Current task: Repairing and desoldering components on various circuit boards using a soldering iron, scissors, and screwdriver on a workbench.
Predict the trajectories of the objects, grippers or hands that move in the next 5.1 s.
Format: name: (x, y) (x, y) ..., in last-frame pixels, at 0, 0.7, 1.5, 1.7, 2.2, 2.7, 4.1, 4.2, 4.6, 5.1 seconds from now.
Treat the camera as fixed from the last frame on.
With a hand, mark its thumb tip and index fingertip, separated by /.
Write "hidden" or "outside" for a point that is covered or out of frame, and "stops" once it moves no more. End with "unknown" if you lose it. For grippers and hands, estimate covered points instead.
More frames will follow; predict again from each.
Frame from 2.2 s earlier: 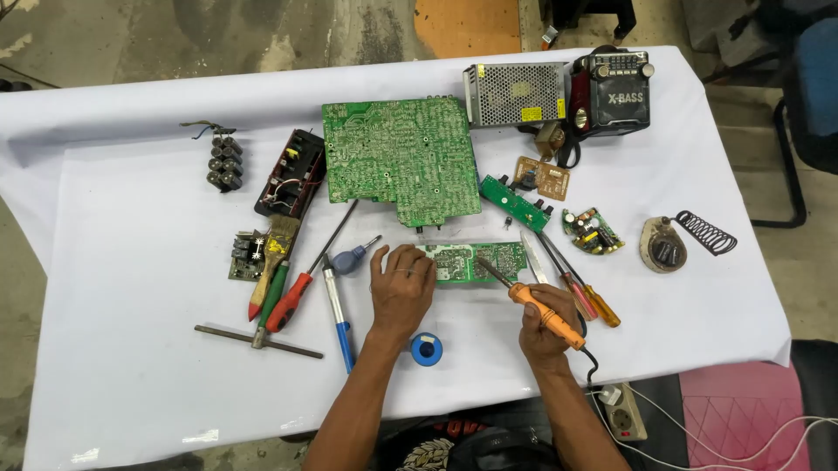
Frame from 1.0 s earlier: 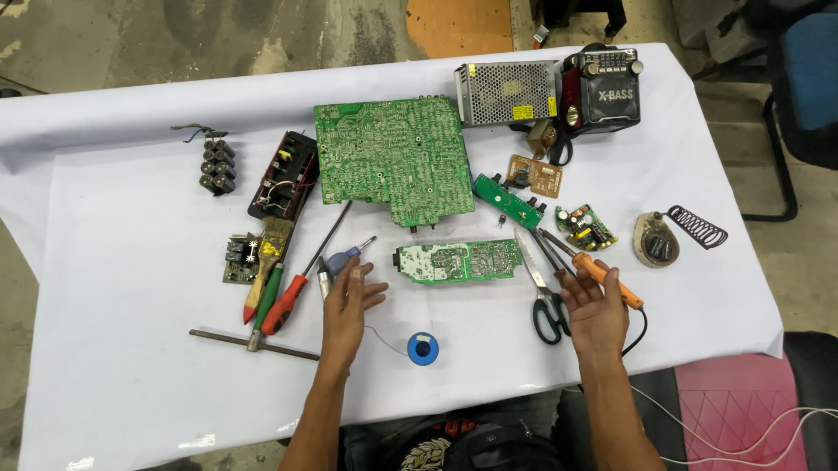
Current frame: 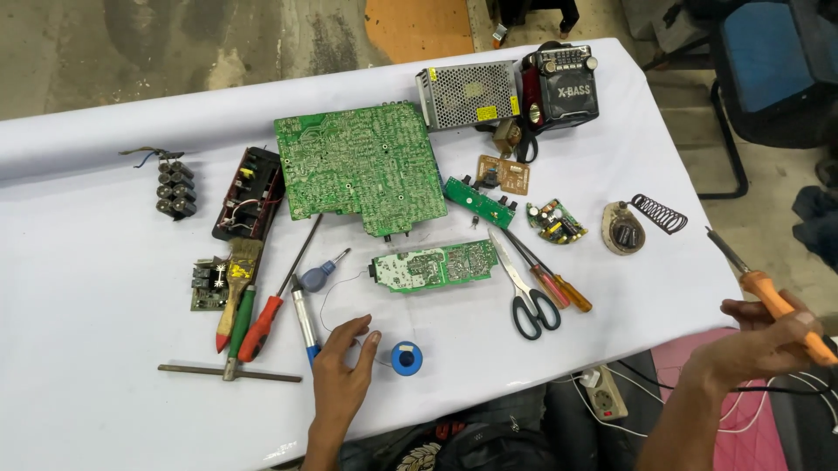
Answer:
orange soldering iron: (771, 297) (732, 270) (697, 246) stops
narrow green and white circuit board: (433, 266) (433, 266) (433, 266) (433, 266) (432, 267) (449, 260) (605, 209) (600, 193) (458, 162) (382, 151)
large green circuit board: (360, 165) (360, 165) (360, 165) (360, 165) (360, 165) (360, 165) (416, 246) (427, 280) (439, 304) (446, 282)
left hand: (376, 337)/(370, 318) (379, 338)/(372, 320) (379, 335)/(373, 317) (383, 335)/(377, 316) (423, 380)/(398, 325) (362, 241)/(345, 198) (345, 211)/(326, 202) (373, 236)/(356, 228) (395, 259)/(379, 248) (399, 250)/(381, 235)
right hand: (808, 316)/(782, 295) (758, 274)/(735, 263) (670, 255)/(665, 243) (548, 293)/(554, 270) (453, 288)/(434, 244) (475, 277)/(459, 241) (602, 244)/(626, 208) (599, 228)/(622, 187) (483, 189)/(477, 146) (405, 173)/(390, 136)

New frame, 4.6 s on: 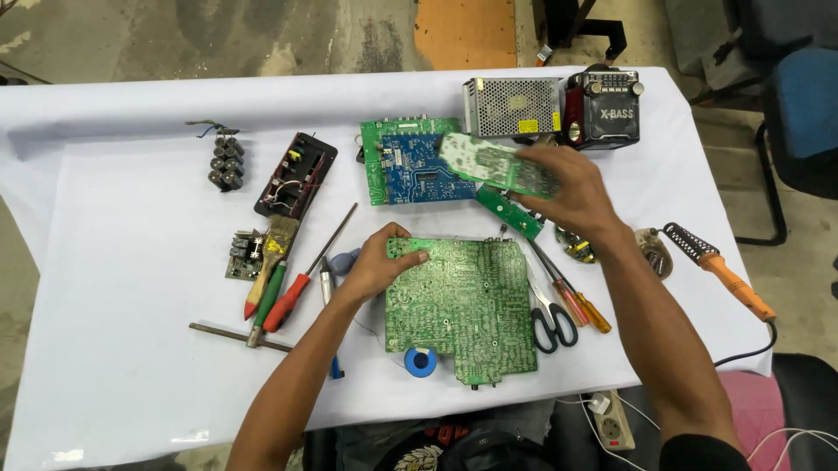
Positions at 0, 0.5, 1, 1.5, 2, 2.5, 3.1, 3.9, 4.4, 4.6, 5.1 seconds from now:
narrow green and white circuit board: (498, 166) (423, 150) stops
large green circuit board: (460, 304) (469, 283) (465, 283) stops
blue solder wire spool: (420, 361) (420, 361) (420, 361) (420, 361) (417, 368) (413, 374) (260, 253) (302, 238) stops
left hand: (423, 254)/(408, 241) (428, 246)/(412, 230) (412, 286)/(400, 257) (426, 396)/(399, 323) (419, 391)/(409, 352) (417, 386)/(411, 360) (271, 261)/(242, 237) (289, 250)/(290, 224) (297, 266)/(279, 218) (302, 260)/(280, 224) (442, 334)/(437, 309)
right hand: (519, 196)/(518, 154) (442, 174)/(433, 137) (434, 173)/(423, 122) (499, 344)/(502, 278) (478, 357)/(478, 315) (470, 355)/(470, 320) (473, 357)/(471, 321) (475, 354)/(474, 322) (482, 355)/(490, 322) (536, 330)/(548, 306) (576, 320)/(593, 295)

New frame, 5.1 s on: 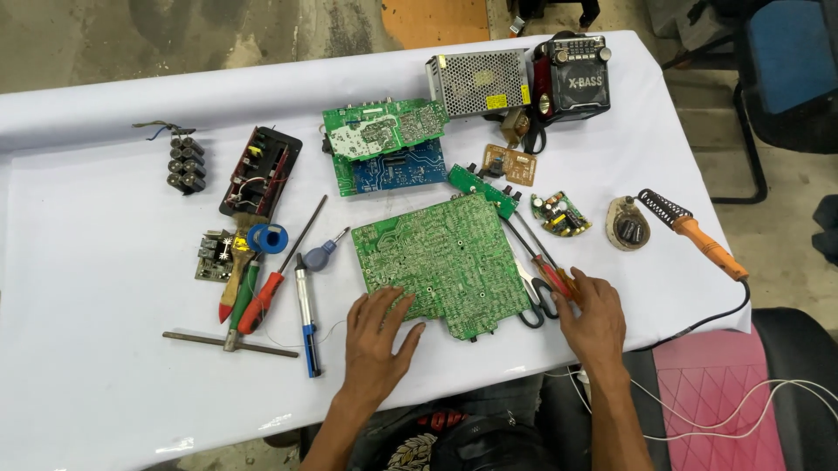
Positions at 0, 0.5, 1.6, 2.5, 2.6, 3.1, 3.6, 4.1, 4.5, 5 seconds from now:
screwdriver with translucent red handle: (543, 266) (543, 265) (550, 258) (518, 333) (502, 350) (418, 343) (391, 321) (378, 328) (396, 331) (401, 330)
black-handled scissors: (528, 280) (528, 280) (528, 280) (528, 280) (528, 280) (531, 283) (536, 277) (568, 270) (473, 297) (443, 288)
yellow-handled screwdriver: (560, 271) (564, 273) (575, 285) (576, 274) stops
left hand: (420, 322)/(412, 298) (452, 334)/(445, 313) (462, 341)/(458, 324) (491, 308)/(480, 286) (485, 309)/(477, 293) (418, 312)/(420, 289) (412, 299)/(419, 283) (404, 295)/(410, 282) (416, 297)/(420, 282) (412, 298)/(416, 275)
right hand: (556, 295)/(573, 269) (557, 295)/(571, 269) (565, 286)/(576, 273) (538, 359)/(554, 339) (507, 376)/(524, 355) (534, 313)/(549, 284) (546, 313)/(562, 279) (574, 310)/(598, 275) (493, 315)/(493, 272) (458, 291)/(452, 250)

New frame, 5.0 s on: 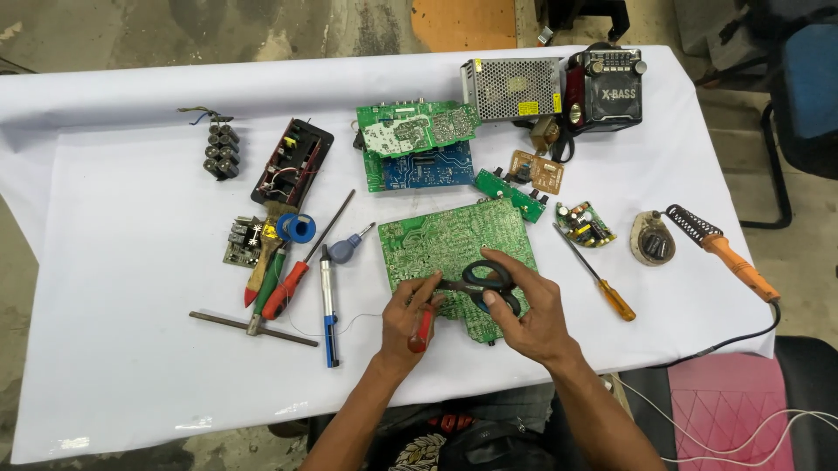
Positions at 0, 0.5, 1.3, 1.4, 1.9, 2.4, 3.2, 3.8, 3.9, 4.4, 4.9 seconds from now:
large green circuit board: (461, 264) (461, 264) (461, 264) (461, 264) (460, 265) (441, 259) stops
screwdriver with translucent red handle: (423, 326) (411, 324) (389, 305) (411, 315) (383, 304) (388, 318) (365, 290) (379, 291) (379, 292) (379, 292) (383, 261)
black-handled scissors: (470, 287) (461, 285) (467, 294) (467, 295) (520, 280) (523, 274) (506, 277) (498, 270) (503, 273) (503, 276) (510, 265)
left hand: (435, 295)/(441, 273) (433, 294)/(438, 274) (435, 286)/(438, 270) (444, 290)/(445, 269) (416, 288)/(421, 282) (416, 288)/(419, 277) (406, 269)/(409, 261) (408, 272)/(411, 261) (408, 272)/(411, 261) (408, 272)/(411, 261) (414, 258)/(416, 260)
right hand: (487, 290)/(483, 249) (435, 270)/(421, 272) (446, 289)/(437, 274) (443, 285)/(437, 272) (505, 268)/(493, 253) (500, 258)/(504, 249) (488, 270)/(481, 257) (482, 264)/(472, 246) (485, 265)/(475, 246) (488, 267)/(474, 252) (494, 254)/(476, 248)

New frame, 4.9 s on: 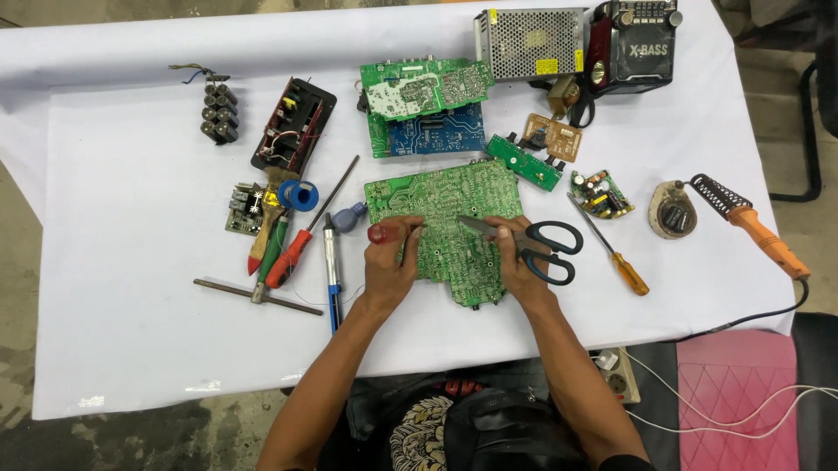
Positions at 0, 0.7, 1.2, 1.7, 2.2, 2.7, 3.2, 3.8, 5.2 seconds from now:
right hand: (502, 227)/(483, 220) (492, 218)/(481, 213) (485, 227)/(472, 219) (497, 230)/(489, 220) (489, 235)/(480, 228) stops

